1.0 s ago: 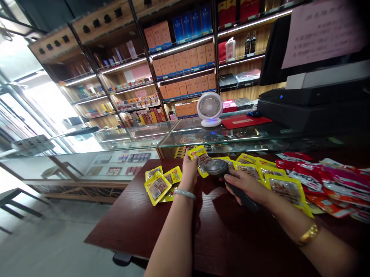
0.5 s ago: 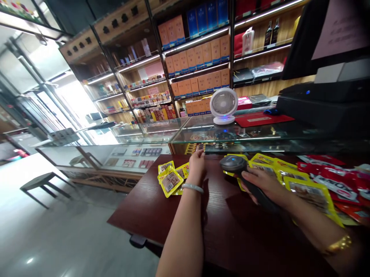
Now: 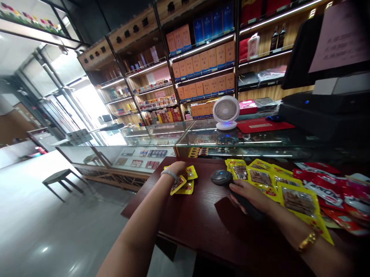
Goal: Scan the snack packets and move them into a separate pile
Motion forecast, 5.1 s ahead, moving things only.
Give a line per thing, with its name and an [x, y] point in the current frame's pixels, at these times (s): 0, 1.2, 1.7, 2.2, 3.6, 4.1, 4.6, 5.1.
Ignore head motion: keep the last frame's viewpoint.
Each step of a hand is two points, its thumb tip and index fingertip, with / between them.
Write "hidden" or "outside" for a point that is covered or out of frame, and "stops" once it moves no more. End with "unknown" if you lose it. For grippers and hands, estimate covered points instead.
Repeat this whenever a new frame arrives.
black handheld barcode scanner: [231, 186] [259, 195] [278, 200] [273, 201] [197, 197] [231, 192] [266, 190] [244, 191]
yellow snack packet: [179, 183] [236, 166] [251, 171] [242, 170] [238, 172] [238, 172] hidden hidden
yellow snack packet: [190, 172] [190, 172] [190, 172] [190, 172] [178, 181] [212, 171] [237, 165] [239, 169]
left hand: [187, 176]/[187, 171] [227, 155]/[225, 159] [241, 155]/[239, 160] [247, 162]/[243, 159] [175, 180]/[171, 183] [203, 173]/[201, 174] [247, 170]/[244, 168] [207, 176]/[202, 175]
right hand: [229, 184]/[231, 191] [258, 192]/[256, 199] [274, 197]/[275, 207] [269, 198]/[269, 205] [193, 194]/[197, 203] [230, 191]/[229, 200] [264, 187]/[262, 198] [242, 190]/[244, 201]

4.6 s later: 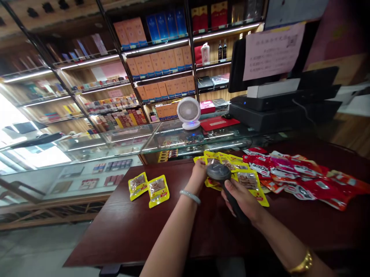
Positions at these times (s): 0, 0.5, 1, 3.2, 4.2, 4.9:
black handheld barcode scanner: [225, 182] [210, 188] [194, 194] [220, 185] [215, 189] [230, 195]
yellow snack packet: [158, 190] [158, 190] [162, 197] hidden hidden hidden
yellow snack packet: [138, 185] [138, 185] [138, 185] [140, 184] [188, 188] hidden
left hand: [211, 166]/[208, 164] [177, 180]/[172, 180] [165, 198]/[153, 187] [145, 184]/[133, 182] [186, 189]/[173, 172] unknown
right hand: [223, 180]/[223, 189] [207, 187]/[211, 197] [191, 191]/[194, 200] [218, 183]/[217, 190] [214, 186]/[215, 196] [231, 193]/[230, 202]

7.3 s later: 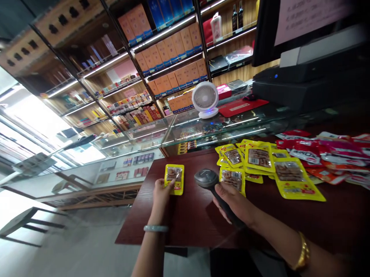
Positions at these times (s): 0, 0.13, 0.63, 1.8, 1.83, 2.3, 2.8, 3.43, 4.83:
black handheld barcode scanner: [215, 189] [219, 189] [259, 186] [250, 195] [250, 195] [262, 194] [272, 193] [263, 193] [266, 190]
yellow snack packet: hidden [172, 180] [182, 179] stops
yellow snack packet: [232, 181] [232, 181] [236, 187] [184, 180] [183, 180] [191, 184] stops
yellow snack packet: [233, 157] [233, 157] [233, 157] [233, 157] [233, 157] [233, 157] [211, 163] [183, 171] [200, 164]
yellow snack packet: [259, 158] [259, 158] [259, 158] [259, 158] [259, 158] [259, 158] [259, 158] [259, 158] [239, 159]
right hand: [214, 184]/[217, 196] [219, 184]/[222, 197] [261, 184]/[259, 198] [252, 191]/[250, 204] [253, 190]/[250, 203] [266, 189]/[259, 201] [276, 189]/[272, 204] [266, 190]/[265, 203] [269, 187]/[267, 201]

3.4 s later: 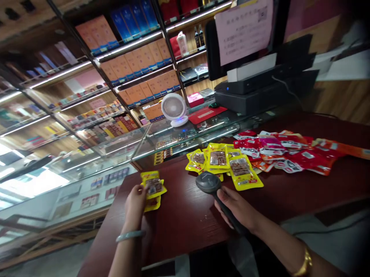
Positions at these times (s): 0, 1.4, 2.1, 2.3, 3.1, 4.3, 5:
black handheld barcode scanner: [216, 192] [217, 189] [228, 186] [235, 184] [240, 183] [219, 192] [242, 183]
yellow snack packet: [218, 158] [200, 164] [159, 182] [163, 180] stops
yellow snack packet: hidden [218, 153] [218, 153] [218, 153] [221, 161] [174, 183] [174, 183]
left hand: [148, 186]/[146, 191] [186, 168]/[186, 173] [182, 168]/[179, 172] [209, 158]/[202, 159] [207, 163]/[206, 164] [159, 174]/[155, 177] [205, 167]/[202, 166]
right hand: [216, 190]/[219, 201] [218, 187]/[220, 199] [229, 182]/[229, 194] [237, 181]/[235, 192] [242, 180]/[240, 191] [220, 189]/[222, 199] [245, 179]/[244, 191]

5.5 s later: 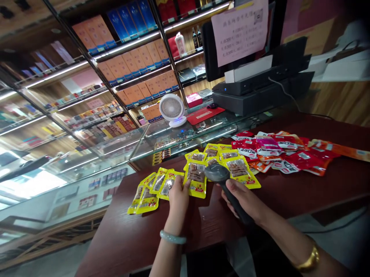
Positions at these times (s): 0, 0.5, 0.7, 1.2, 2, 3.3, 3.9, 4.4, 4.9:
black handheld barcode scanner: [224, 184] [215, 193] [216, 192] [227, 189] [212, 194] [210, 183] [200, 194] [209, 193] [226, 188]
yellow snack packet: [196, 178] [153, 189] [150, 190] [150, 190] hidden hidden hidden hidden hidden
yellow snack packet: [197, 157] [197, 157] [197, 157] [194, 159] [159, 181] [152, 192] stops
yellow snack packet: hidden [189, 165] [189, 165] [189, 165] [189, 165] [185, 161] [150, 179] [153, 170] [153, 170]
left hand: [187, 181]/[185, 182] [146, 189]/[138, 191] [167, 178]/[161, 175] [195, 169]/[186, 165] [158, 186]/[152, 182] [181, 167]/[181, 169] [145, 184]/[144, 186] [181, 186]/[173, 174] [205, 171]/[201, 158]
right hand: [225, 180]/[223, 190] [215, 189]/[217, 200] [216, 188]/[218, 199] [228, 185]/[227, 195] [212, 191]/[215, 202] [210, 180]/[212, 191] [199, 191]/[201, 200] [209, 189]/[212, 201] [226, 185]/[227, 196]

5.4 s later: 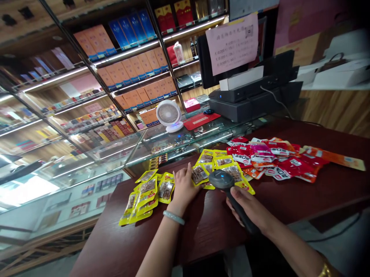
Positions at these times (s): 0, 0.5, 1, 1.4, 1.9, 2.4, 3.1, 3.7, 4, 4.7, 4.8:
black handheld barcode scanner: [228, 191] [214, 197] [222, 196] [230, 195] [230, 191] [224, 194] [231, 191] [231, 191] [219, 197] [221, 200] [225, 199]
yellow snack packet: [199, 174] [180, 178] [143, 191] [149, 188] [149, 188] [149, 188] [149, 188] [149, 188] [149, 188] hidden hidden
yellow snack packet: hidden [203, 173] [203, 173] [205, 171] [204, 177] [163, 177] [170, 179] stops
yellow snack packet: [206, 158] [206, 158] [206, 158] [206, 158] [206, 158] [206, 158] [206, 158] [206, 165] [201, 170] [156, 178] [158, 178]
left hand: [203, 185]/[191, 164] [181, 186]/[170, 169] [171, 180]/[158, 172] [206, 177]/[193, 165] [200, 185]/[193, 177] [160, 180]/[156, 172] [201, 161]/[194, 158] [197, 165]/[198, 166] [191, 173]/[193, 174] [148, 184]/[153, 177] [151, 182]/[154, 175]
right hand: [230, 187]/[231, 199] [214, 194]/[217, 204] [223, 192]/[224, 202] [231, 190]/[231, 201] [230, 186]/[227, 196] [224, 190]/[226, 202] [232, 187]/[230, 196] [231, 188]/[230, 197] [219, 192]/[219, 204] [222, 196]/[222, 206] [225, 195]/[225, 205]

